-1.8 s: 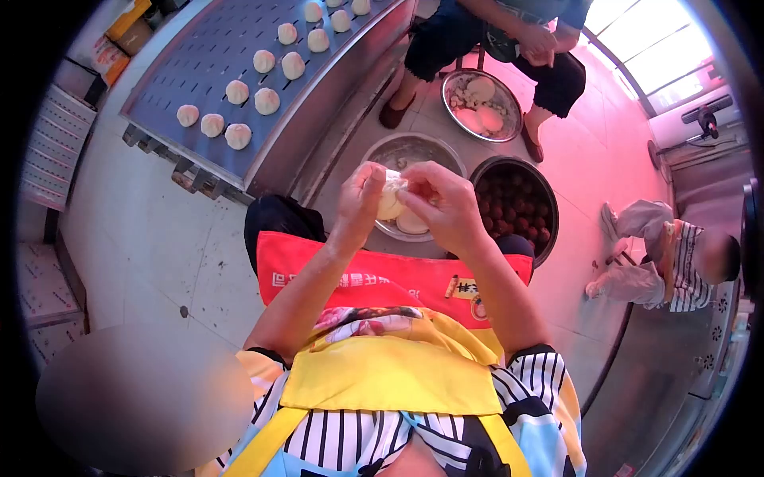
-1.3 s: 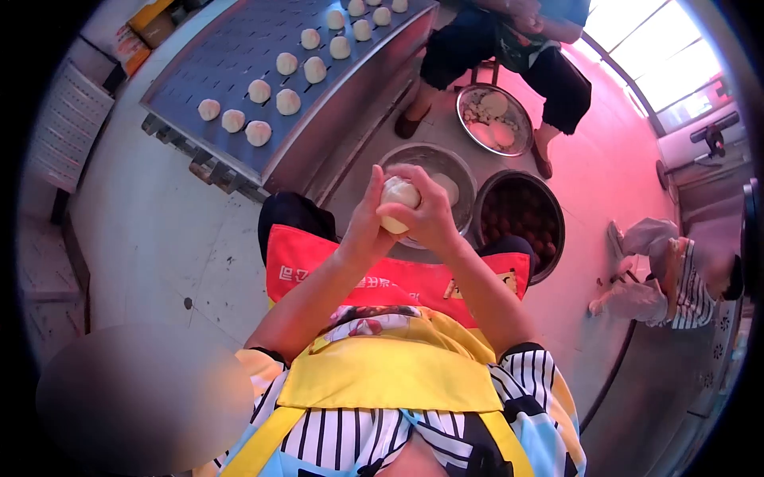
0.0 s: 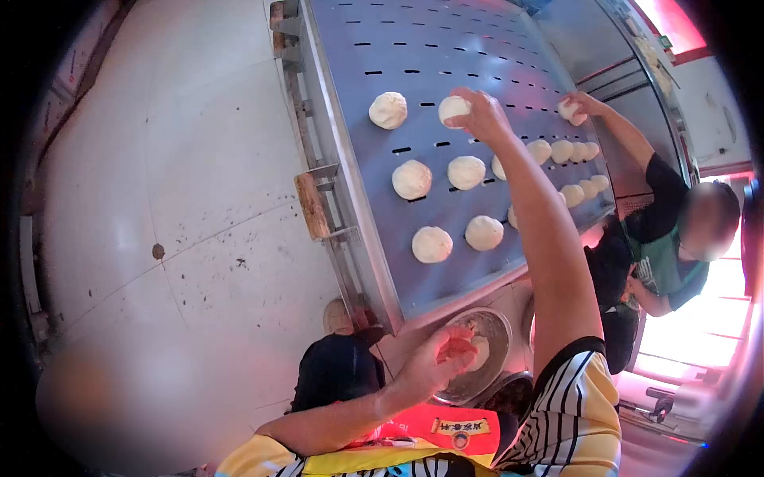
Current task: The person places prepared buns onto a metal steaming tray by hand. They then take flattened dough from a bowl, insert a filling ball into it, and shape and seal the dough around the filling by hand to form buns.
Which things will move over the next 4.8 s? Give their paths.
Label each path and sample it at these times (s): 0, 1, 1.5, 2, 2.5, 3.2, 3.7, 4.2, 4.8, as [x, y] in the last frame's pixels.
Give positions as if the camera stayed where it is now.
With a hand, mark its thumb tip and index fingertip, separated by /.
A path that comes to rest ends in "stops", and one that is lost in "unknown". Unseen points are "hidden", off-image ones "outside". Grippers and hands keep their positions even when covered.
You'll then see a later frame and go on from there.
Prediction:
white filled bun: [455, 112] [438, 112] [440, 113] [436, 114] [436, 114] [452, 117] stops
left hand: [469, 354]/[470, 337] [448, 348]/[454, 339] [453, 358]/[459, 348] [451, 358]/[456, 348] [451, 362]/[457, 352] [444, 376]/[453, 368] [555, 375]/[555, 376] [538, 362]/[536, 361] [535, 365]/[531, 362]
right hand: [449, 125]/[453, 98] [437, 127]/[431, 103] [437, 126]/[432, 96] [434, 128]/[434, 104] [425, 120]/[440, 100] [533, 359]/[534, 354] [467, 369]/[474, 363] [459, 343]/[469, 330] [441, 370]/[455, 364]

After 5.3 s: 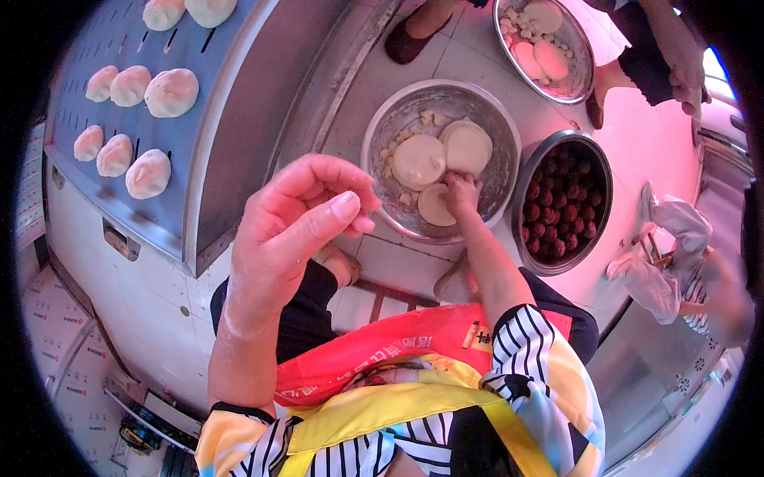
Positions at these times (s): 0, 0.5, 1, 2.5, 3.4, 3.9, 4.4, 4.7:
round dough wrapper: [436, 205] [436, 207] [488, 245] [432, 262] [552, 359] [521, 336] [568, 408] [554, 355]
left hand: [343, 197]/[363, 183] [364, 203]/[379, 193] [446, 194]/[452, 171] [391, 238]/[407, 198] [507, 325]/[543, 294] [456, 272]/[483, 237] [497, 400]/[543, 340] [507, 324]/[549, 281]
right hand: [443, 196]/[448, 181] [446, 204]/[449, 196] [507, 229]/[495, 207] [596, 285]/[589, 249] [513, 350]/[517, 337] [526, 341]/[537, 333] [574, 370]/[572, 349] [541, 323]/[560, 310]

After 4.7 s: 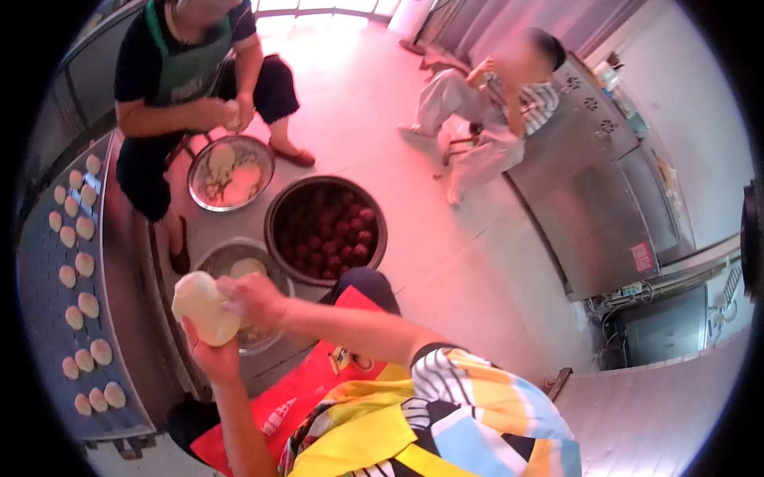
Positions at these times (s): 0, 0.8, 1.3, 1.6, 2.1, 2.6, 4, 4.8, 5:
round dough wrapper: [207, 308] [215, 295] [234, 291] [247, 286] [226, 322] [209, 365] [247, 377] stops
dark red filling ball: hidden hidden hidden [323, 233] [226, 326] [203, 355] [245, 369] stops
left hand: [183, 318]/[193, 291] [188, 296]/[200, 283] [208, 292]/[220, 280] [218, 286]/[233, 275] [198, 321]/[217, 296] [197, 364]/[193, 338] [236, 371]/[232, 348] [244, 368]/[240, 352] [236, 366]/[232, 344]
right hand: [223, 306]/[228, 292] [345, 253]/[347, 234] [357, 253]/[360, 254] [323, 248]/[325, 231] [230, 337]/[219, 316] [240, 370]/[217, 347] [240, 349]/[242, 345] [250, 355]/[247, 349] [248, 349]/[248, 343]

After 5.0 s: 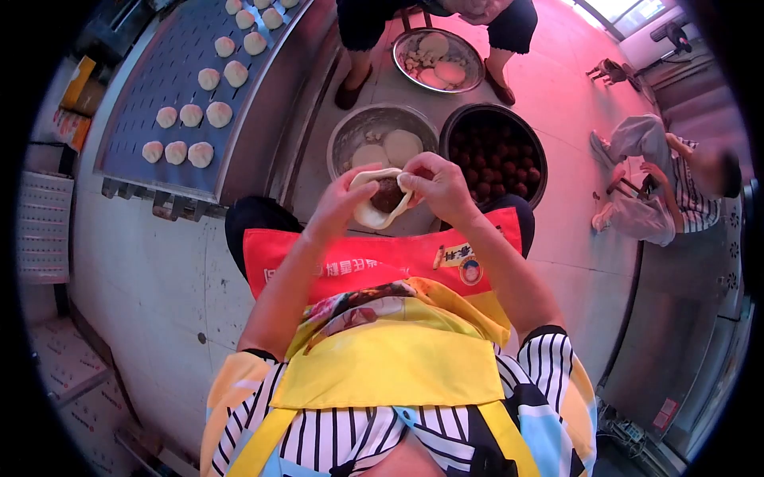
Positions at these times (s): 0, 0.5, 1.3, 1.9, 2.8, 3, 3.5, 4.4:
left hand: [380, 185]/[388, 168] [385, 194]/[390, 179] [383, 188]/[388, 177] [380, 192]/[384, 182] [385, 190]/[393, 177] [362, 170]/[389, 168] [359, 173]/[390, 185] [359, 175]/[390, 188]
right hand: [402, 181]/[405, 178] [402, 194]/[404, 192] [399, 196]/[405, 194] [391, 206]/[392, 199] [399, 196]/[403, 192] [400, 185]/[403, 183] [387, 206]/[392, 198] [391, 203]/[393, 196]

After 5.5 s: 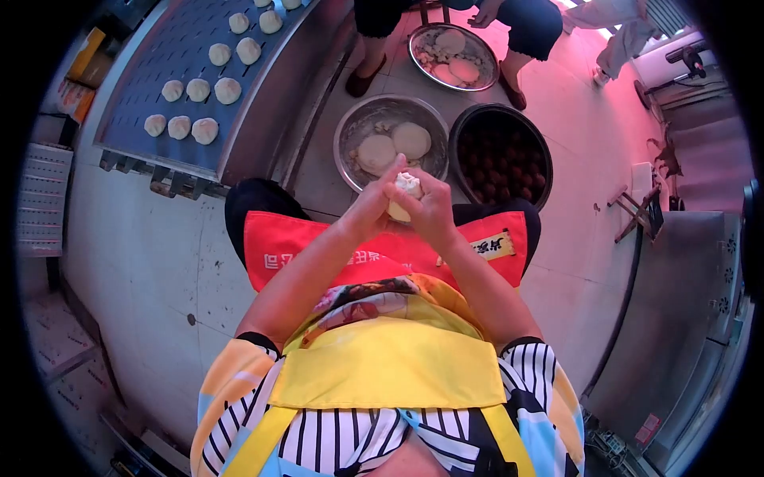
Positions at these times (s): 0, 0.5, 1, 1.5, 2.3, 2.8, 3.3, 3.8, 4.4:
round dough wrapper: [403, 197] [397, 194] [395, 189] [398, 184] [391, 189] [392, 197] [392, 188] [392, 179] [390, 179]
left hand: [398, 159]/[421, 182] [384, 154]/[409, 172] [371, 149]/[404, 165] [379, 147]/[409, 161] [373, 154]/[400, 165] [383, 162]/[408, 176] [379, 153]/[402, 160] [368, 151]/[398, 155] [368, 151]/[393, 153]
right hand: [387, 195]/[396, 176] [384, 183]/[382, 170] [378, 186]/[381, 169] [378, 179]/[382, 163] [370, 187]/[372, 165] [378, 184]/[371, 172] [373, 179]/[372, 169] [372, 171]/[372, 162] [368, 169]/[366, 157]

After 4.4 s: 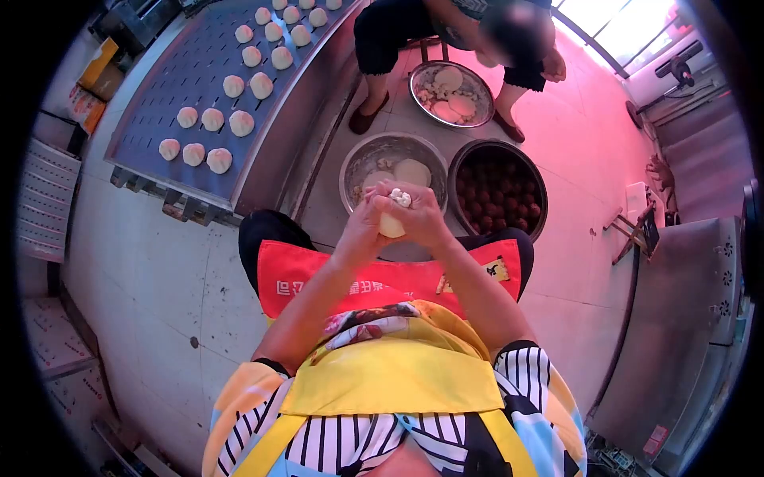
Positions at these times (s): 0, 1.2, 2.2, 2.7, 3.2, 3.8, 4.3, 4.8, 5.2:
round dough wrapper: [395, 213] [380, 198] [380, 187] [376, 186] [384, 195] [390, 193] [392, 196] [380, 190] [372, 190]
left hand: [375, 188]/[397, 190] [366, 191]/[387, 183] [371, 196]/[375, 165] [345, 174]/[377, 164] [362, 179]/[389, 176] [351, 171]/[398, 181] [354, 175]/[400, 191] [343, 165]/[387, 178] [337, 163]/[385, 175]
right hand: [376, 205]/[373, 193] [393, 190]/[398, 182] [410, 151]/[405, 152] [398, 184]/[396, 171] [402, 185]/[404, 181] [368, 224]/[386, 169] [375, 218]/[379, 177] [353, 215]/[377, 173] [348, 216]/[371, 173]

